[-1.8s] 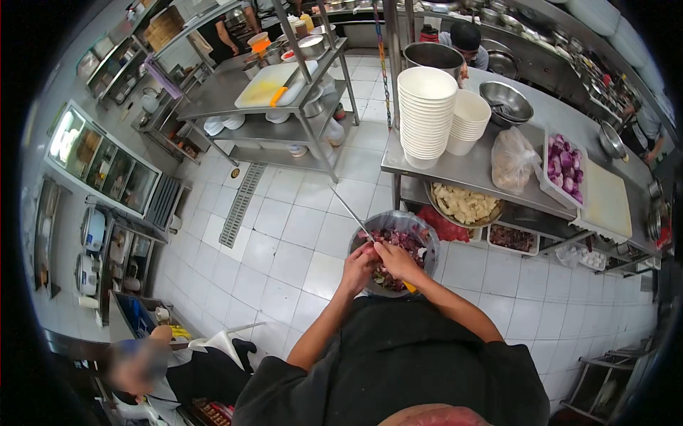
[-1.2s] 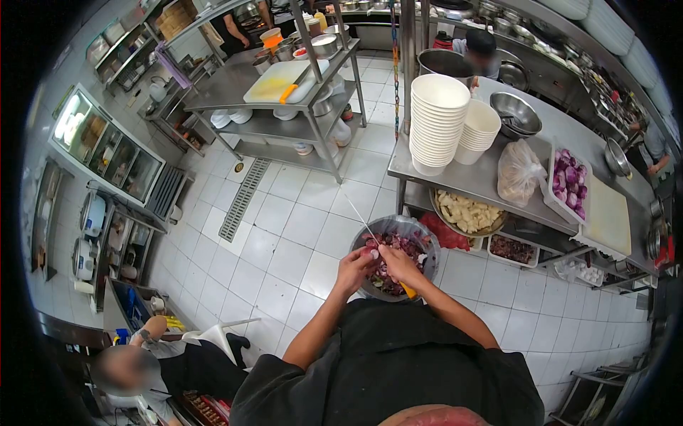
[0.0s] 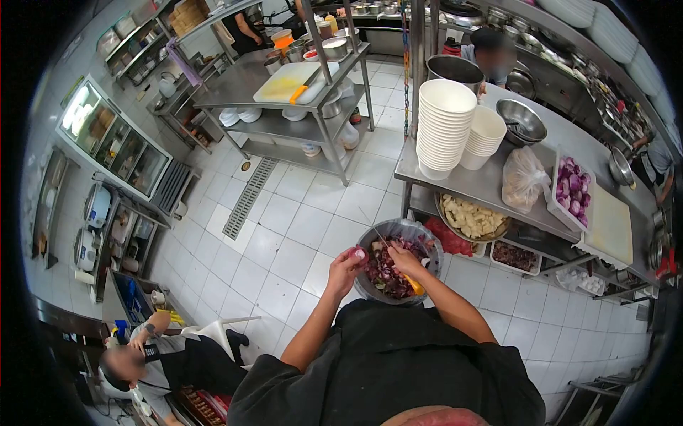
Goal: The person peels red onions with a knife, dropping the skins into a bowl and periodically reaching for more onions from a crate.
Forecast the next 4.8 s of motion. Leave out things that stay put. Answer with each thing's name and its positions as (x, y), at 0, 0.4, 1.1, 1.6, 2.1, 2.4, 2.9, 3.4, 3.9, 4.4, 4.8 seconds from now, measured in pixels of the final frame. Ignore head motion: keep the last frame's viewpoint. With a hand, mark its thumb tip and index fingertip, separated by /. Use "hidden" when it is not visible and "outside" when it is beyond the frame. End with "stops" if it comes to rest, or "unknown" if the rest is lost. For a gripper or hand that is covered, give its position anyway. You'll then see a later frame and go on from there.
long knife with orange handle: (385, 244) (387, 242) (380, 229) (361, 236) (364, 239) (366, 239) (373, 241) (381, 242) (373, 243) (360, 249) (362, 250)
red onion: (357, 255) (360, 253) (363, 238) (366, 242) (367, 246) (365, 249) (366, 255) stops
left hand: (358, 257)/(358, 248) (359, 255)/(356, 247) (365, 243)/(362, 229) (369, 251)/(366, 237) (370, 254)/(365, 239) (369, 254)/(365, 240) (366, 261)/(363, 246) (361, 262)/(358, 245) (366, 262)/(359, 247) stops
right hand: (389, 248)/(391, 243) (393, 246)/(394, 244) (391, 245)/(394, 235) (379, 257)/(384, 239) (380, 258)/(383, 241) (379, 258)/(381, 245) (384, 251)/(381, 250) (387, 248)/(384, 247) (381, 254)/(385, 246) (373, 266)/(378, 249) (374, 263)/(375, 251)

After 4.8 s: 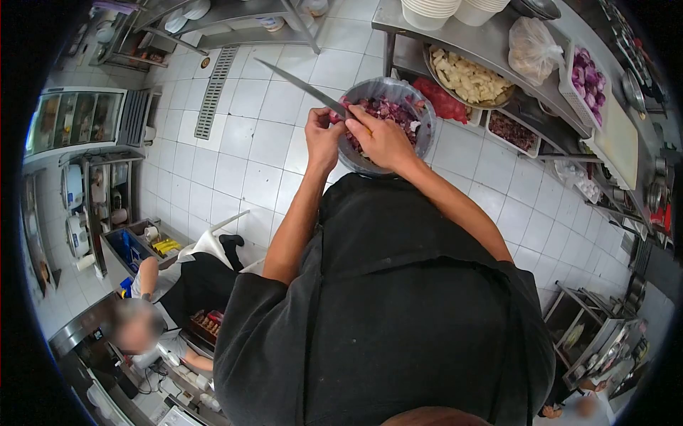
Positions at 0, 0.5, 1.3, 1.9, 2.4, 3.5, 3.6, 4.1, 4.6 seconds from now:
long knife with orange handle: (336, 108) (368, 98) (347, 99) (370, 96) (360, 91) stops
right hand: (353, 122)/(354, 107) (376, 103)/(369, 113) (361, 111)/(360, 103) (374, 98)/(368, 108) (369, 98)/(364, 108) (367, 99)/(365, 108) (367, 98)/(365, 104) (367, 95)/(367, 96) (367, 95)/(372, 96)

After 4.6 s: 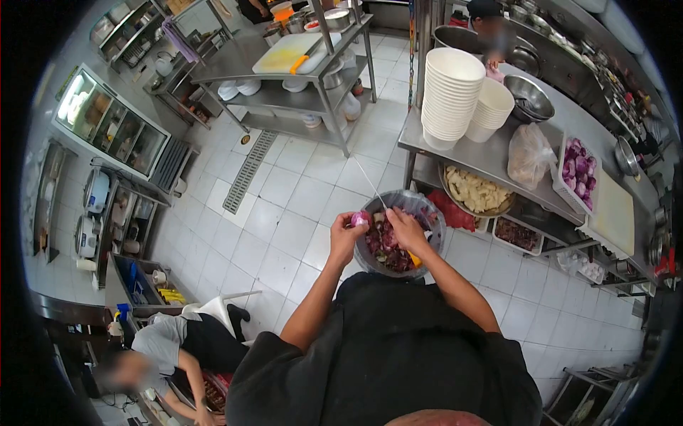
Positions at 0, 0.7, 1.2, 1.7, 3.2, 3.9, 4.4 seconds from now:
long knife with orange handle: (384, 207) (350, 205) (382, 206) (357, 211) (366, 208) (356, 206) (356, 204)
right hand: (389, 211)/(393, 211) (369, 229)/(377, 205) (388, 213)/(384, 213) (370, 226)/(374, 212) (378, 216)/(376, 210) (373, 222)/(379, 206) (374, 223)/(376, 206)

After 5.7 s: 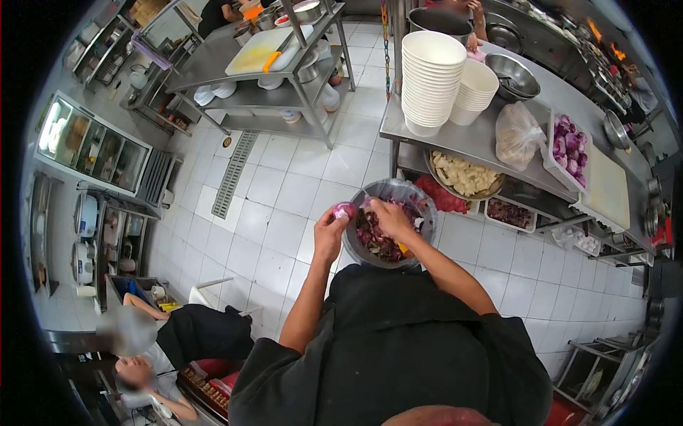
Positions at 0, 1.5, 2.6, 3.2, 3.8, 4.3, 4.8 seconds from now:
long knife with orange handle: (369, 199) (346, 208) (363, 209) (351, 213) (335, 220) (344, 214) (351, 213)
left hand: (345, 219)/(344, 206) (355, 219)/(348, 213) (342, 227)/(338, 212) (344, 227)/(336, 219) (344, 224)/(339, 216) stops
right hand: (375, 202)/(372, 206) (362, 221)/(362, 207) (370, 211)/(370, 207) (358, 222)/(364, 210) (351, 233)/(354, 215) (356, 227)/(355, 215) (359, 221)/(357, 217)

